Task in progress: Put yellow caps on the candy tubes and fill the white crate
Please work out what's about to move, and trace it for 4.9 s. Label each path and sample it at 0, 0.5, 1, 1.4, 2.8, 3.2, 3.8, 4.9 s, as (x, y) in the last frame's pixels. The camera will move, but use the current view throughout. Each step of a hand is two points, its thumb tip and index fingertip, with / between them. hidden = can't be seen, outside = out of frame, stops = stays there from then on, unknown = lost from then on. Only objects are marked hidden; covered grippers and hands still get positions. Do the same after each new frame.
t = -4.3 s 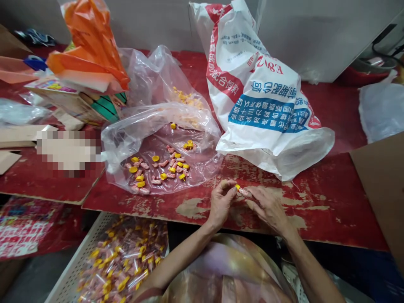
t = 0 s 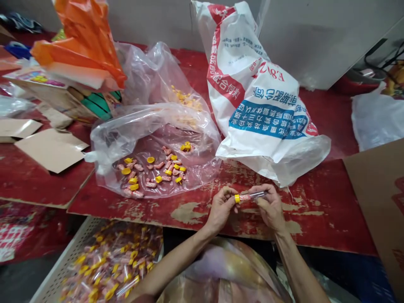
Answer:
yellow cap with pink candy: (241, 199) (237, 203) (246, 201) (232, 205) hidden hidden hidden hidden
clear plastic tube: (256, 195) (244, 205) (242, 205) (241, 204) hidden hidden hidden hidden
left hand: (239, 195)/(236, 194) (235, 204)/(240, 203) (218, 197)/(225, 193) (227, 207)/(231, 204) (147, 137)/(150, 133) (146, 138)/(149, 130) (149, 139)/(149, 137) (233, 197)/(230, 192)
right hand: (257, 198)/(262, 190) (245, 207)/(240, 202) (250, 205)/(249, 206) (237, 207)/(236, 199) unknown

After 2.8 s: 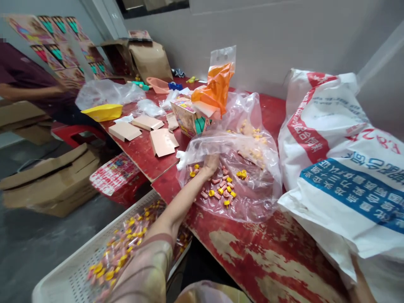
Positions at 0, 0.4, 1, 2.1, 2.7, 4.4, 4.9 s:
yellow cap with pink candy: hidden hidden hidden (292, 258) (301, 279) hidden hidden
left hand: (218, 155)/(221, 153) (216, 154)/(219, 149) (218, 156)/(217, 154) (291, 262)/(286, 251) (274, 258)/(286, 246) (211, 173)/(213, 172) unknown

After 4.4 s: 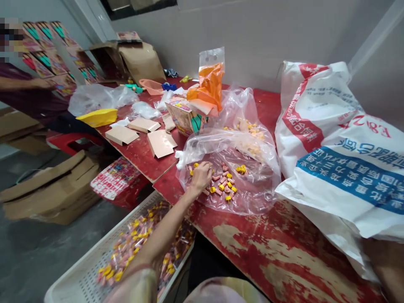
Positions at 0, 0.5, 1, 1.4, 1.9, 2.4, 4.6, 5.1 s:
yellow cap with pink candy: hidden hidden hidden (248, 184) (296, 247) (293, 248) hidden hidden
clear plastic tube: hidden hidden hidden hidden (314, 267) (301, 258) hidden hidden

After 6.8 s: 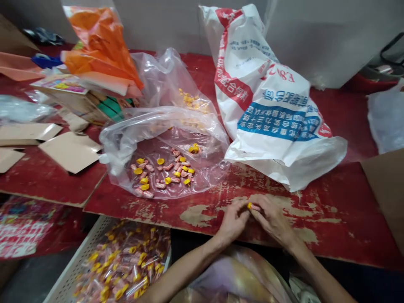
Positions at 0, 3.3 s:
left hand: (252, 214)/(260, 207) (191, 176)/(191, 173)
right hand: (254, 209)/(250, 206) (292, 167)/(293, 168)

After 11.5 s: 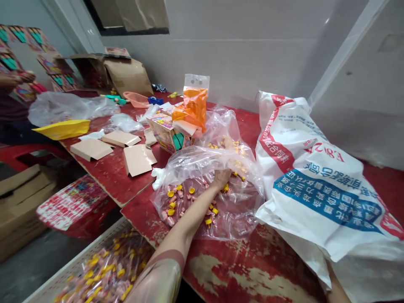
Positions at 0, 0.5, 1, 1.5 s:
clear plastic tube: hidden hidden (375, 293) (299, 275)
left hand: (230, 172)/(230, 173) (211, 181)/(215, 182) (223, 182)/(224, 181) (238, 210)/(239, 208)

